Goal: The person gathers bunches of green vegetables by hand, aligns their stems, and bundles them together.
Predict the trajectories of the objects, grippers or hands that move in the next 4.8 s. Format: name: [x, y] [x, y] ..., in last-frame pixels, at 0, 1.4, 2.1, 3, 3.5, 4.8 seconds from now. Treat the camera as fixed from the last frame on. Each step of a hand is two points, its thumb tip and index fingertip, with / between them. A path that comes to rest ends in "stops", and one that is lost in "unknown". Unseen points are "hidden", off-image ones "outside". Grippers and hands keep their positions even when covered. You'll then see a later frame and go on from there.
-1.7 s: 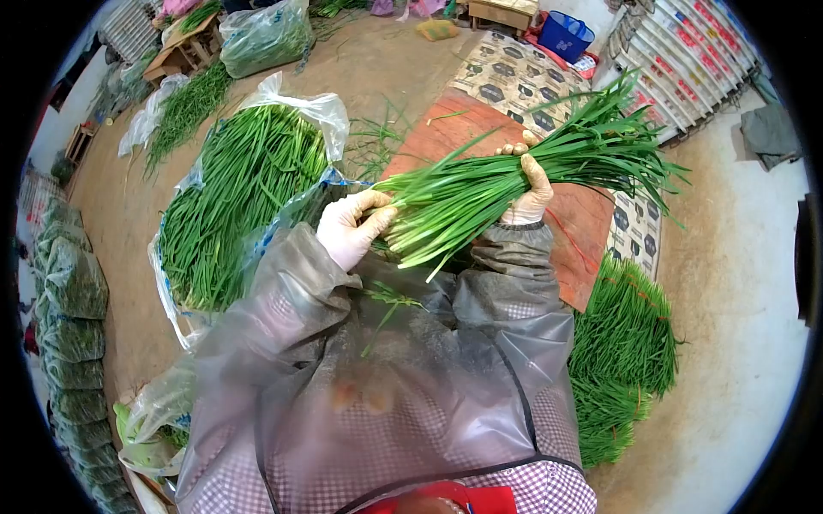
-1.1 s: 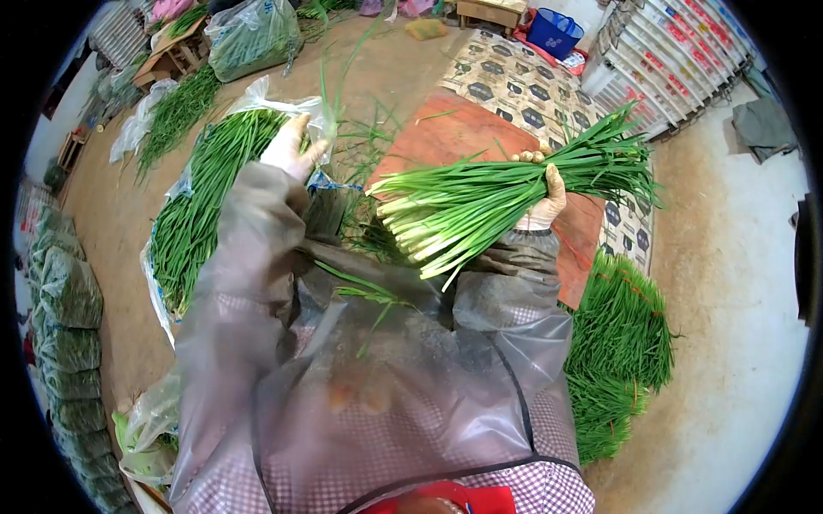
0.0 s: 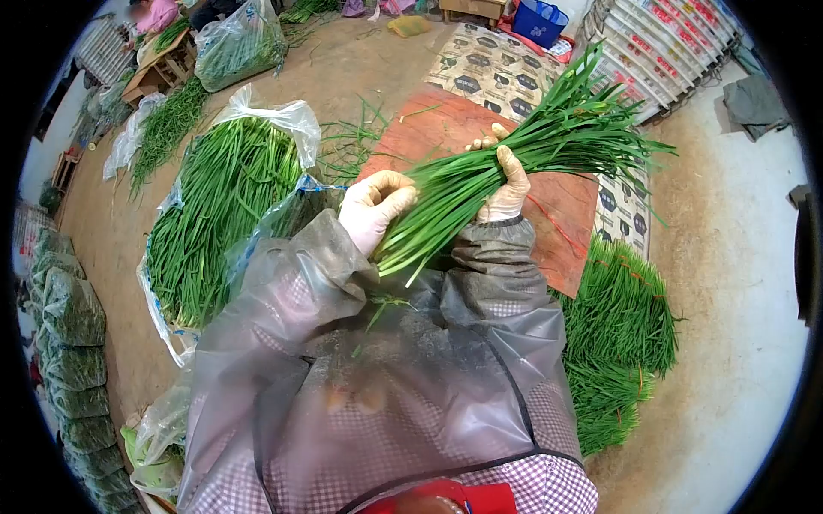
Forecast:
left hand: [413, 196]/[414, 192] [374, 220]/[369, 223] [373, 246]/[386, 227] [361, 229]/[363, 220] [334, 257]/[342, 238] [371, 247]/[379, 249]
right hand: [502, 149]/[498, 130] [511, 150]/[505, 132] [504, 148]/[500, 132] [505, 150]/[504, 137] [521, 147]/[521, 137] [557, 170]/[551, 145]

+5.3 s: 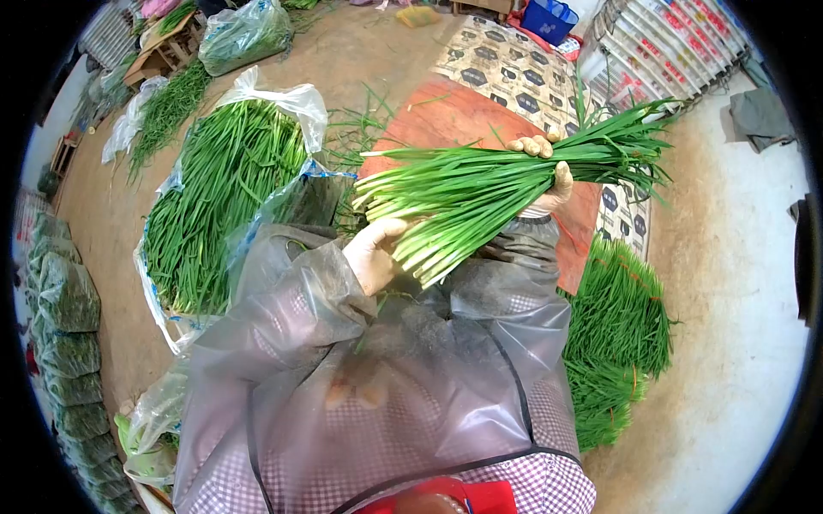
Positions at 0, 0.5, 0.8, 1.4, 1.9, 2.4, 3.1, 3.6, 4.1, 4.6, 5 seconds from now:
bunch of garlic chives: [521, 173] [521, 172] [527, 177] [522, 175] [517, 174] [525, 181] [537, 180] [573, 149] [531, 122] [620, 197] [591, 187]
left hand: [401, 220]/[429, 211] [402, 225]/[416, 214] [327, 204]/[332, 191] [433, 239]/[424, 211] [336, 178]/[336, 190] [374, 218]/[383, 198] [431, 206]/[451, 195] [487, 168]/[484, 96] [489, 164]/[517, 133] [505, 156]/[512, 124] [477, 213]/[489, 172]
right hand: [564, 169]/[556, 132] [563, 170]/[554, 132] [573, 177]/[566, 143] [549, 172]/[536, 129] [560, 160]/[539, 130] [578, 174]/[564, 142] [575, 177]/[557, 138] [592, 133]/[573, 103] [501, 133]/[510, 99] [642, 196]/[631, 179] [611, 176]/[590, 165]

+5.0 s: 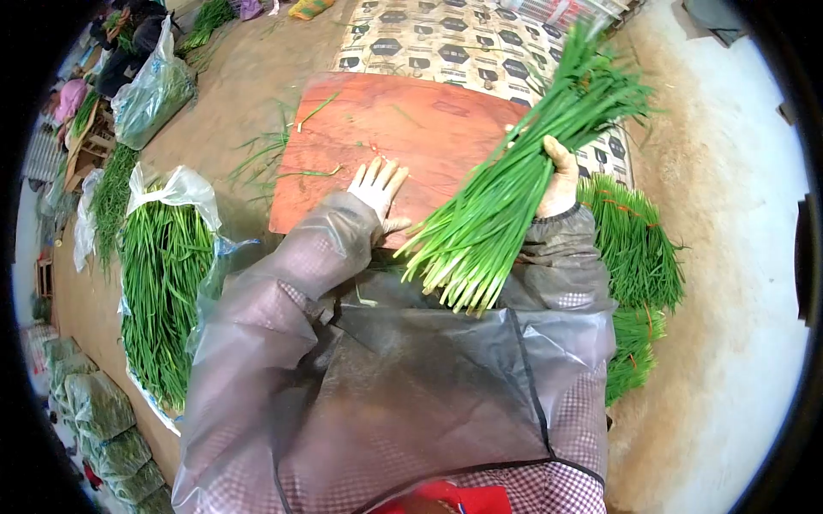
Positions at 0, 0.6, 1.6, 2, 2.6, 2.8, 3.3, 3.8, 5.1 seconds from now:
bunch of garlic chives: [527, 161] [428, 140] [430, 138] [430, 134] [430, 134] [430, 127] [422, 130] [422, 132] [427, 145]
left hand: [407, 220]/[405, 168] [354, 190]/[359, 170] [434, 219]/[380, 161] [435, 219]/[378, 163] [431, 216]/[380, 163] [433, 219]/[381, 163] [430, 215]/[381, 162] [430, 217]/[380, 162] [401, 202]/[396, 169]
right hand: [552, 139]/[520, 128] [431, 114]/[419, 119] [508, 139]/[504, 137] [442, 163]/[445, 163] [383, 315]/[373, 315] [398, 134]/[397, 132] [428, 104]/[426, 111] [440, 72]/[452, 51] [393, 188]/[382, 171]

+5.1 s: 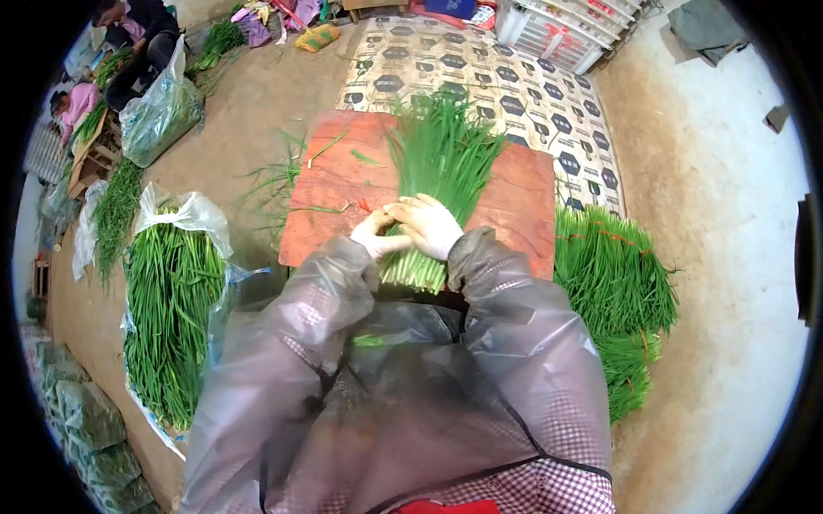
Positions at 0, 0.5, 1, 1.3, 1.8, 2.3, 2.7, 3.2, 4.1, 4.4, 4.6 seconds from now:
bunch of garlic chives: hidden hidden hidden hidden hidden hidden hidden hidden [129, 287] [144, 296] [160, 313]
left hand: [410, 241]/[404, 208] [154, 268]/[162, 231] [194, 304]/[201, 282] [375, 260]/[365, 250] [259, 208]/[261, 212] [196, 233]/[191, 224] [196, 370]/[188, 335] [167, 292]/[124, 271] [150, 306]/[131, 288] [167, 316]/[136, 290] [182, 333]/[146, 301]
right hand: [401, 226]/[390, 210] [397, 230]/[380, 213] [397, 227]/[383, 212] [398, 228]/[380, 208] [398, 227]/[388, 189] [395, 227]/[378, 213] [400, 225]/[385, 211] [224, 251]/[211, 241] [125, 282]/[128, 252] [135, 272]/[137, 259] [164, 286]/[160, 265]

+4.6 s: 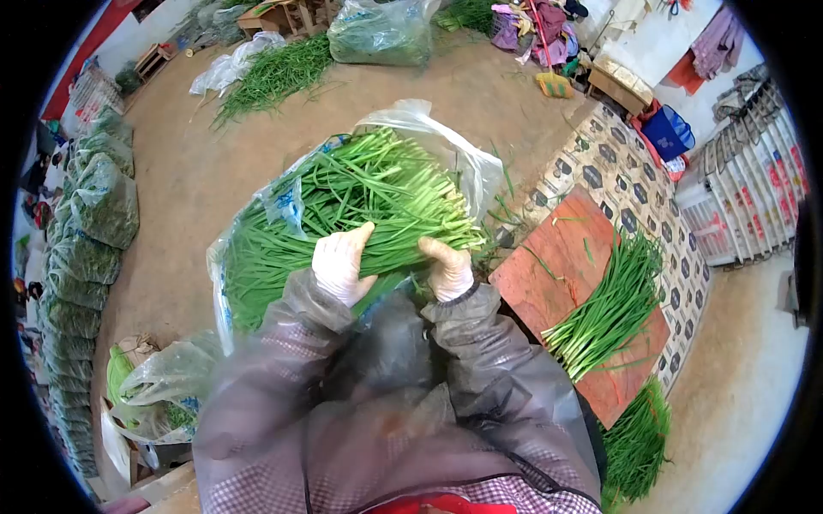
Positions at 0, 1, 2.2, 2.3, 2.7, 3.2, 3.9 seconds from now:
bunch of garlic chives: [379, 247] [399, 238] [378, 339] [358, 399] [316, 434] [319, 387] [321, 344]
left hand: [370, 276]/[371, 222] [421, 231]/[415, 181] [329, 387]/[367, 381] [347, 374]/[384, 390] [330, 389]/[378, 381] [304, 402]/[347, 378] [304, 399]/[342, 372]
right hand: [426, 236]/[428, 208] [428, 248]/[433, 216] [359, 348]/[355, 315] [346, 402]/[321, 381] outside [375, 501]/[333, 502] [427, 212]/[429, 208]

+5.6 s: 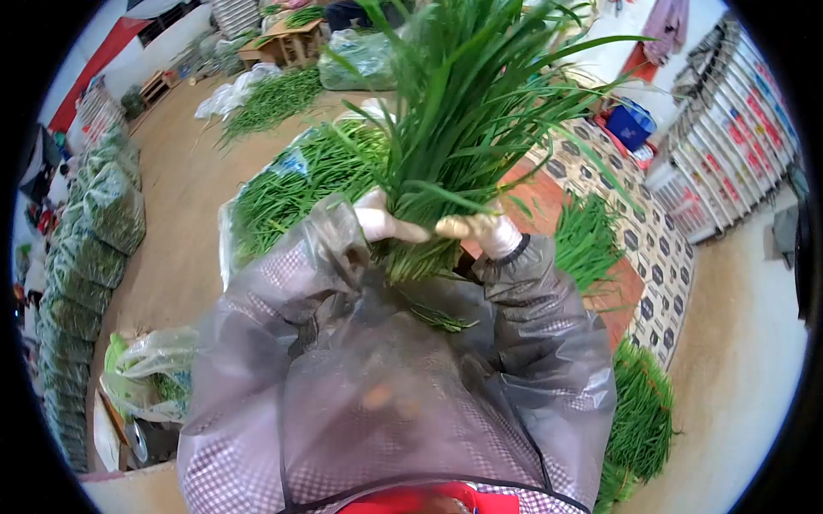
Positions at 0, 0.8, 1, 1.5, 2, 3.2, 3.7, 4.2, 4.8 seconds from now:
bunch of garlic chives: [444, 161] [533, 169] [518, 158] [385, 202] [346, 223] [330, 232] [329, 234] [331, 236] [314, 244]
left hand: [424, 237]/[440, 197] [538, 194]/[543, 179] [526, 170]/[528, 157] [398, 209]/[410, 201] [343, 210]/[344, 184] [264, 203]/[264, 206] [263, 215]/[262, 222] [266, 218]/[264, 222] [239, 232]/[236, 238]
right hand: [454, 220]/[436, 181] [514, 205]/[517, 176] [501, 188]/[504, 157] [392, 238]/[391, 209] [331, 247]/[332, 213] [429, 276]/[431, 266] [376, 253]/[395, 251] [372, 246]/[361, 255] [511, 285]/[498, 298]

